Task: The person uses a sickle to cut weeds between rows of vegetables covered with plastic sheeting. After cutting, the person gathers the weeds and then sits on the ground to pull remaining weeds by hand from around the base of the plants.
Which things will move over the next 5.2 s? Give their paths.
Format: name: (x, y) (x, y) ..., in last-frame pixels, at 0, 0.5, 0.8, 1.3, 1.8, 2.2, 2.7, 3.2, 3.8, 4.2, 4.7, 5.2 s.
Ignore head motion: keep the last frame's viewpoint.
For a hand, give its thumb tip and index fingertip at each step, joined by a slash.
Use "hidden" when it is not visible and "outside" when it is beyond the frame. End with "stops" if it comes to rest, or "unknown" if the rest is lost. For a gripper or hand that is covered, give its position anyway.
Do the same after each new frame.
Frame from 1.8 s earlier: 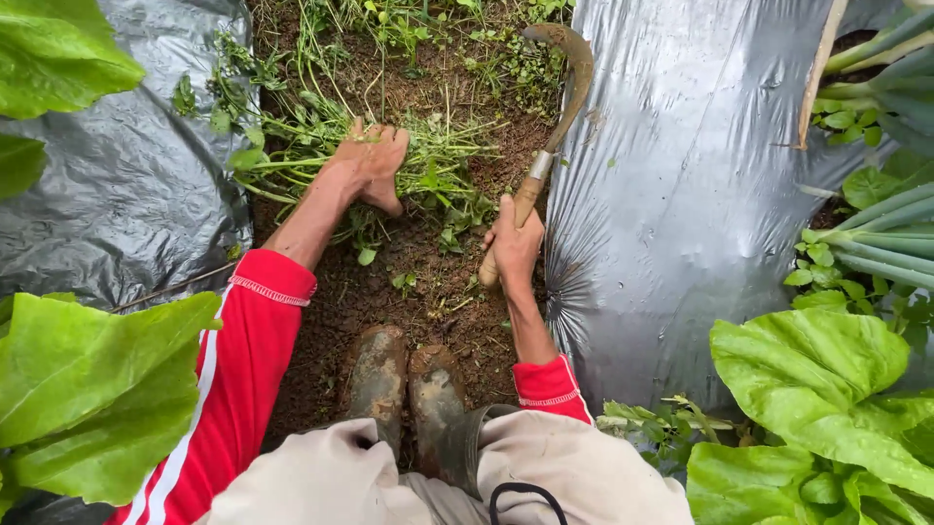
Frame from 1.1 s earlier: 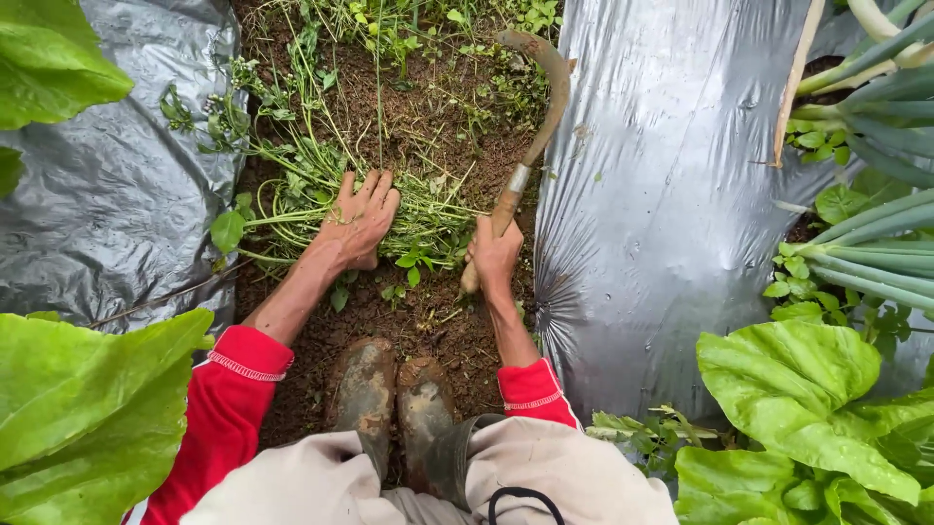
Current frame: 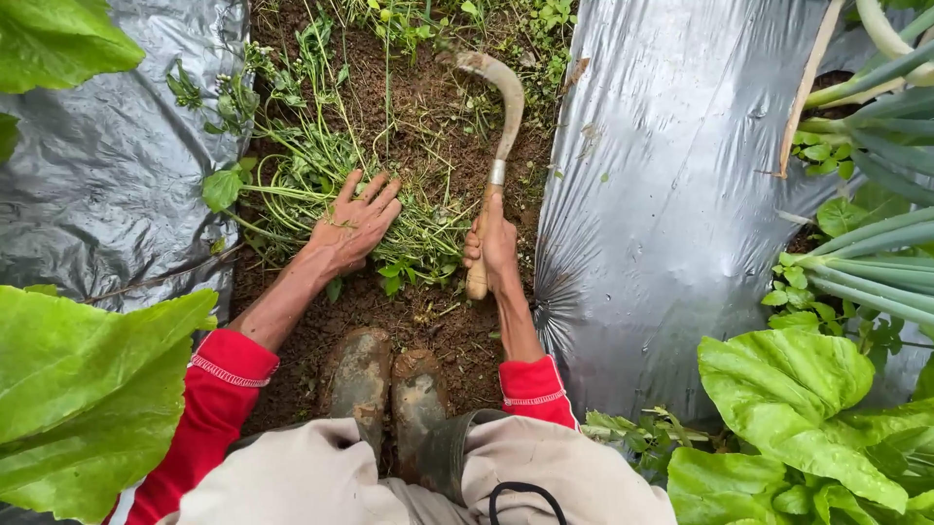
sickle with wooden handle: (499, 171) (471, 235) (559, 203) (579, 208) (528, 216) (528, 208) (560, 200) (582, 169) (528, 217) (525, 230) (573, 208) (566, 195)
bunch of cut weeds: (343, 207) (339, 206) (353, 197) stops
left hand: (355, 253)/(388, 206) (354, 261)/(384, 213) (374, 246)/(401, 211) (389, 233)/(409, 201) (387, 239)/(411, 204) stops
right hand: (498, 197)/(472, 228) (477, 262)/(462, 298) (528, 232)/(508, 260) (547, 239)/(518, 251) (505, 247)/(493, 274) (511, 241)/(492, 262) (536, 236)/(515, 253) (550, 199)/(527, 214) (511, 250)/(488, 270) (508, 262)/(485, 281) (548, 240)/(519, 256) (539, 227)/(512, 242)

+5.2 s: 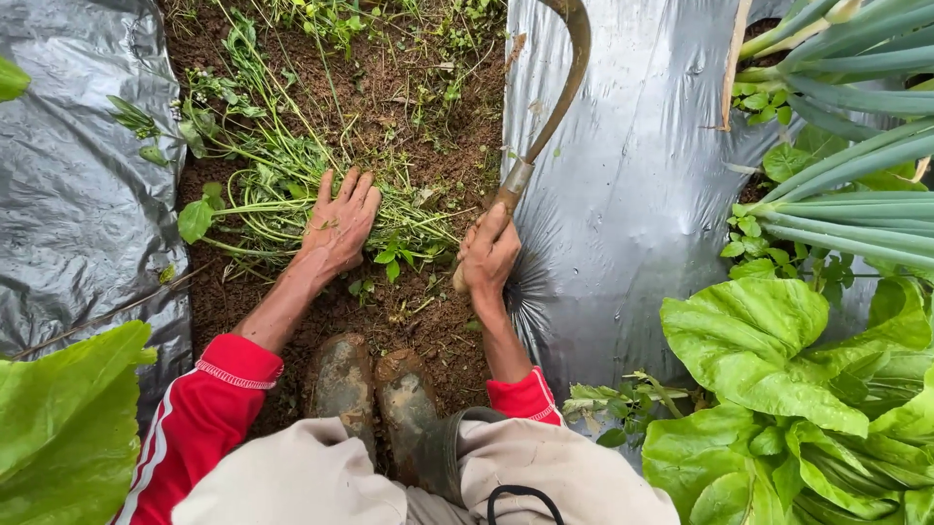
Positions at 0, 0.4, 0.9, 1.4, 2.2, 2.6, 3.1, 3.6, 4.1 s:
sickle with wooden handle: (520, 174) (517, 188) (470, 220) (479, 217) (487, 210) (471, 211) (495, 183) (486, 223) (460, 242)
right hand: (497, 209)/(473, 227) (495, 224)/(472, 242) (463, 252)/(446, 273) (473, 249)/(451, 278) (487, 238)/(458, 267) (475, 240)/(449, 272) (495, 213)/(464, 242) (481, 254)/(459, 282) (459, 273)/(437, 301)

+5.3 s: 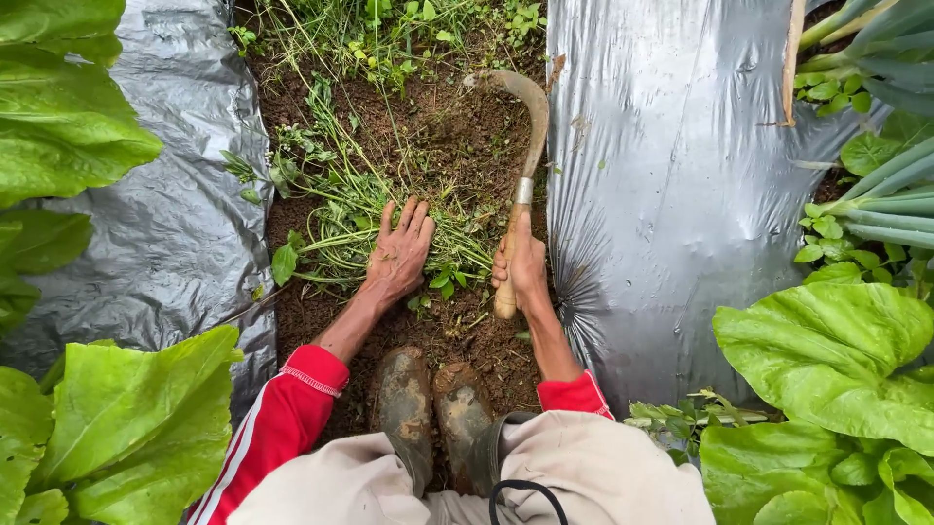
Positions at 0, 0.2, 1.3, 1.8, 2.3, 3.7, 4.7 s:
sickle with wooden handle: (525, 190) (503, 200) (539, 203) (514, 233) (538, 206) (453, 235) (545, 155)
bunch of cut weeds: (379, 233) (381, 231) (382, 230) (380, 231) (382, 230) (345, 216) (374, 189)
left hand: (414, 254)/(426, 228) (414, 251)/(426, 231) (421, 255)/(428, 230) (417, 250)/(426, 232) (416, 252)/(427, 233) (384, 239)/(396, 211) (403, 216)/(414, 189)
right hand: (525, 219)/(503, 251) (514, 219)/(494, 254) (535, 231)/(514, 263) (517, 262)/(499, 296) (533, 237)/(511, 266) (458, 261)/(453, 291) (506, 196)/(498, 209)

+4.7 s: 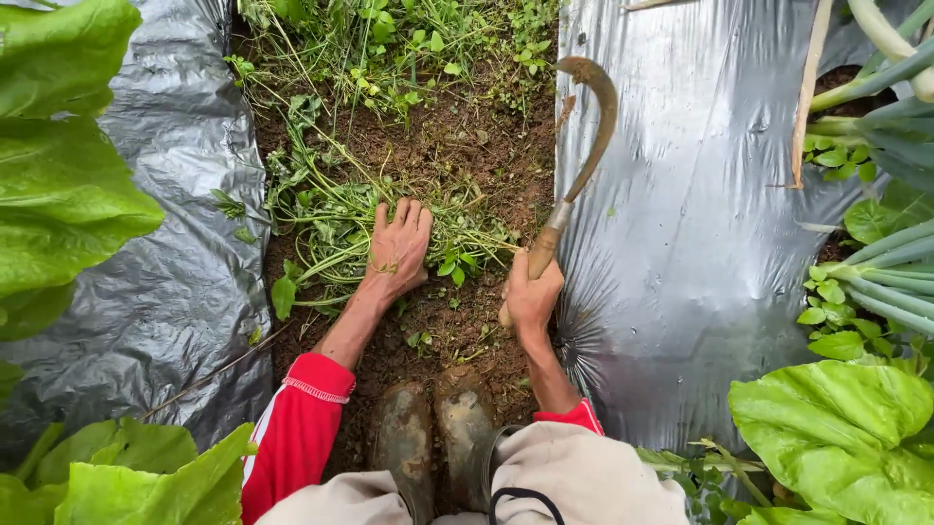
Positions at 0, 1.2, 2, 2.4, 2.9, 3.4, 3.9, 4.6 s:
sickle with wooden handle: (560, 213) (514, 203) (523, 245) (528, 221) (558, 201) (581, 180) (529, 199) (551, 185)
left hand: (409, 260)/(421, 235) (419, 279)/(423, 238) stops
right hand: (519, 252)/(511, 265) (487, 258)/(485, 261) (495, 284)/(491, 289) (499, 270)/(496, 275) (518, 247)/(513, 257) (529, 226)/(524, 231) (499, 251)/(496, 253) (513, 236)/(512, 243)

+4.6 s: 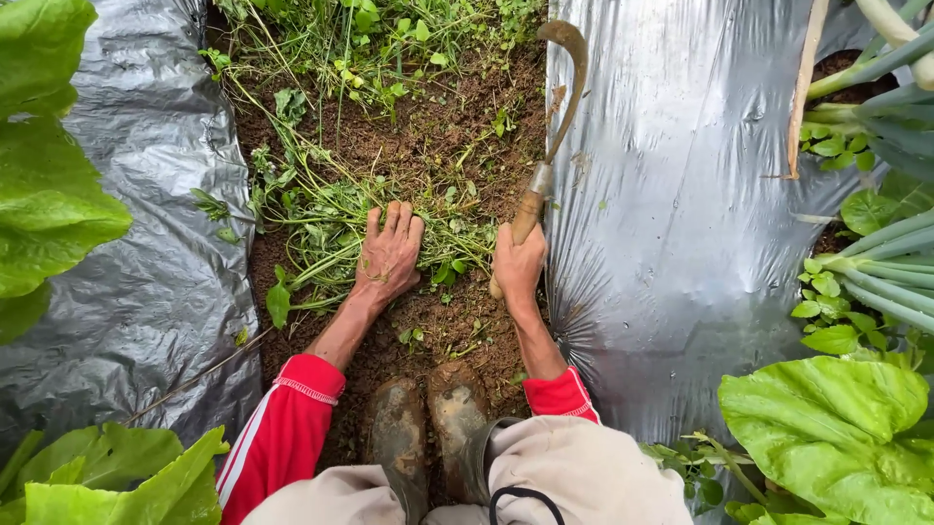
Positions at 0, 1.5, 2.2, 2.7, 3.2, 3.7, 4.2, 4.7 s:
sickle with wooden handle: (541, 178) (537, 191) (525, 209) (534, 159) (493, 204) (503, 218) (527, 171) (515, 134)
right hand: (503, 230)/(502, 237) (497, 239)/(494, 247) (517, 241)/(490, 269) (524, 193)/(495, 221) (495, 235)/(473, 267) (503, 251)/(481, 283) (514, 204)/(489, 233) (507, 176)/(481, 204)

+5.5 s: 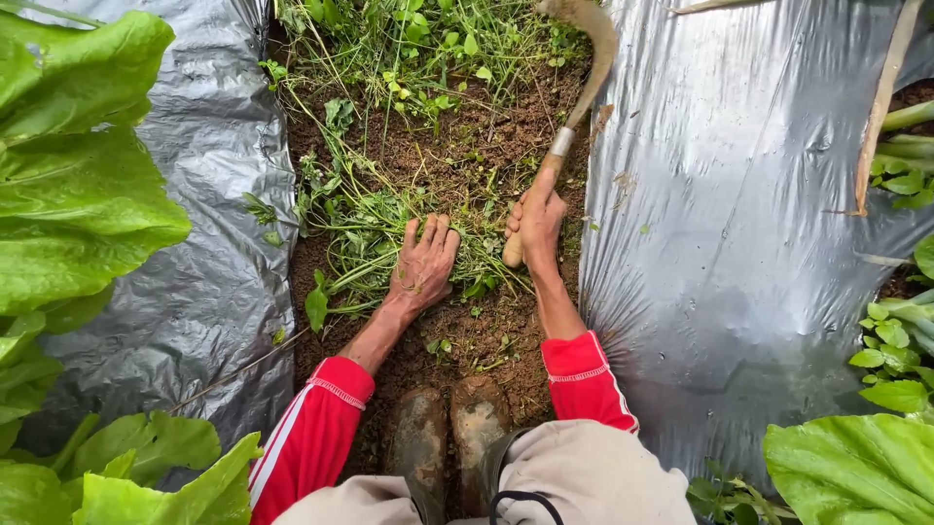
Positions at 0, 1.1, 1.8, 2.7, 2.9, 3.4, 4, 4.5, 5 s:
sickle with wooden handle: (563, 140) (551, 148) (544, 172) (535, 251) (519, 262) (507, 179) (490, 205) (493, 174) (483, 155)
bunch of cut weeds: (407, 239) (405, 239) (407, 242) (413, 216) (365, 228) (352, 238) (344, 241) (341, 247) (338, 250)
left hand: (441, 281)/(449, 245) (442, 280)/(448, 246) (442, 283)/(449, 248) (460, 209)/(471, 185) (412, 215)/(420, 190) (409, 277)/(394, 198) (396, 286)/(389, 206) (390, 295)/(391, 216) (387, 301)/(380, 224)
right hand: (548, 173)/(521, 200) (546, 178)/(517, 205) (543, 203)/(516, 233) (530, 282)/(505, 308) (526, 295)/(507, 327) (504, 210)/(482, 238) (502, 229)/(486, 265) (501, 198)/(481, 234) (491, 182)/(470, 214)

